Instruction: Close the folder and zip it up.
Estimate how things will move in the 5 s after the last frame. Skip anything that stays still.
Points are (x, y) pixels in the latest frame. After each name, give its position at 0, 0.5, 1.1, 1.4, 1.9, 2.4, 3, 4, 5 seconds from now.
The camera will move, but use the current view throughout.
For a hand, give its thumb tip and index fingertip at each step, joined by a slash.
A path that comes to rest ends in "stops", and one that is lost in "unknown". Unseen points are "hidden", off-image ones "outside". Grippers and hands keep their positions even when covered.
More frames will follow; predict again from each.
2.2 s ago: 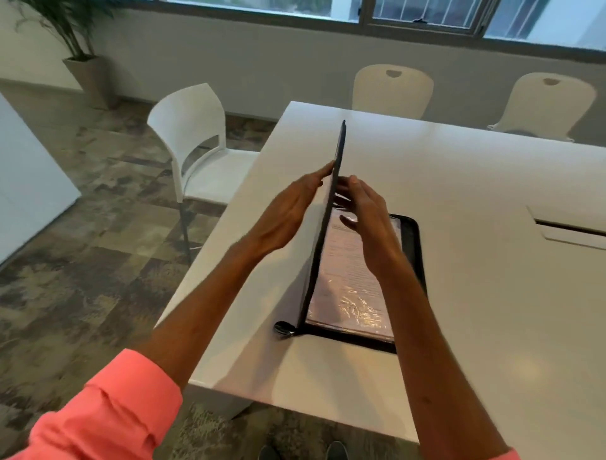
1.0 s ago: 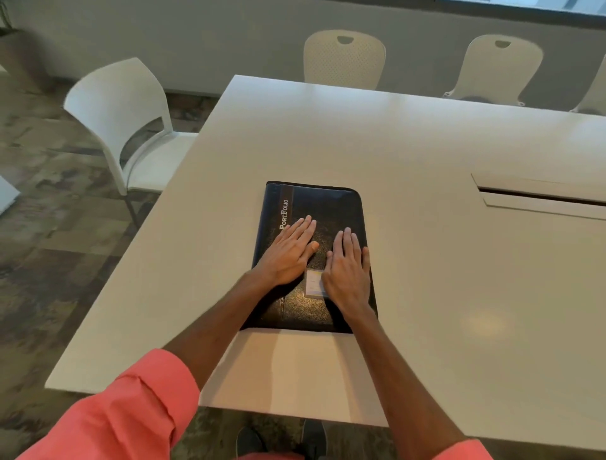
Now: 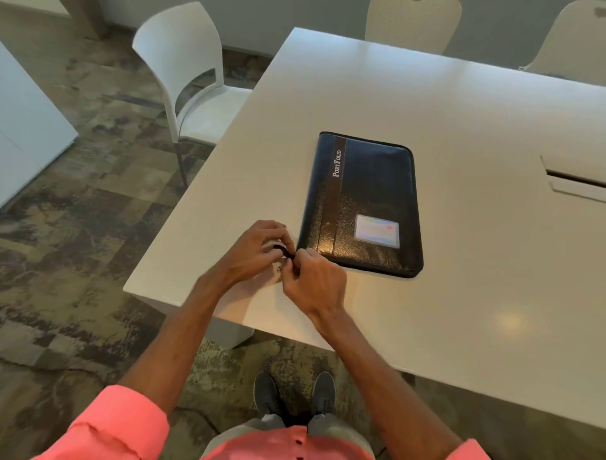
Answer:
left hand: (280, 254)/(291, 252) (285, 255)/(290, 247) (282, 254)/(286, 244) (275, 251)/(280, 239) (376, 233)/(381, 210) (368, 271)/(383, 236) (342, 259)/(359, 236) (424, 218)/(409, 179) (390, 159)/(386, 137)
right hand: (290, 257)/(298, 270) (288, 258)/(298, 265) (311, 264)/(314, 271) (361, 271)/(365, 280) (372, 274)/(376, 278) (377, 275)/(382, 282) (406, 277)/(409, 286) (410, 251)/(415, 254) (411, 244)/(416, 245)

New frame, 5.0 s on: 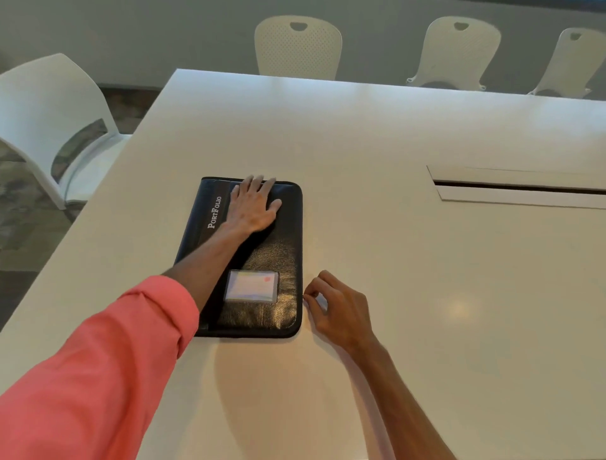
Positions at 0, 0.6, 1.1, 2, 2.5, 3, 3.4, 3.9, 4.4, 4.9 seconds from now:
black zippered portfolio folder: (244, 252) (247, 253) (245, 260) (222, 267) (221, 270) (223, 267) (223, 258) (223, 260) (231, 265) (231, 273)
left hand: (278, 201)/(270, 177) (284, 189)/(275, 182) (282, 195)/(274, 185) (260, 344)/(244, 304) (247, 335)/(237, 332) (245, 339)/(238, 330) (261, 339)/(245, 328) (291, 216)/(292, 192) (289, 199)/(291, 192) (278, 205)/(281, 188)
right hand: (305, 297)/(310, 296) (314, 294)/(318, 295) (313, 293)/(318, 296) (260, 332)/(267, 328) (253, 343)/(261, 337) (281, 292)/(288, 294) (294, 248)/(301, 248) (294, 259)/(298, 259) (308, 225)/(311, 226) (300, 197)/(302, 198)

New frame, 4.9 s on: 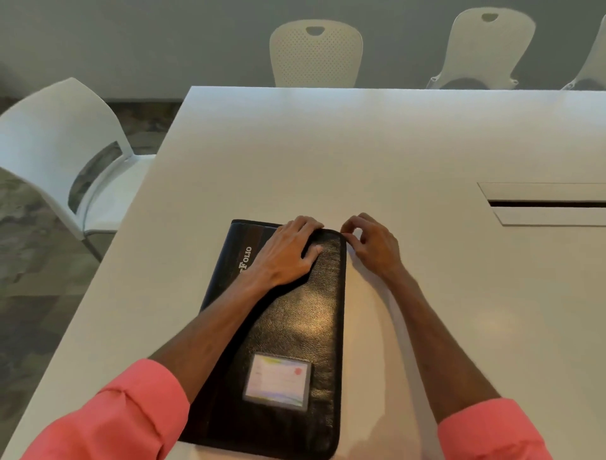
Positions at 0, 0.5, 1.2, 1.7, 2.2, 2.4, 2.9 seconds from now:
left hand: (321, 247)/(321, 225) (339, 280)/(350, 271) (312, 266)/(325, 247) (253, 245)/(221, 217) (257, 246)/(216, 216) (256, 244)/(215, 216) (260, 289)/(235, 253)
right hand: (343, 233)/(344, 234) (334, 231)/(334, 229) (282, 217)/(285, 215) (266, 216)/(268, 213) (230, 214)/(233, 212) (235, 212)/(228, 196) (287, 302)/(309, 266)

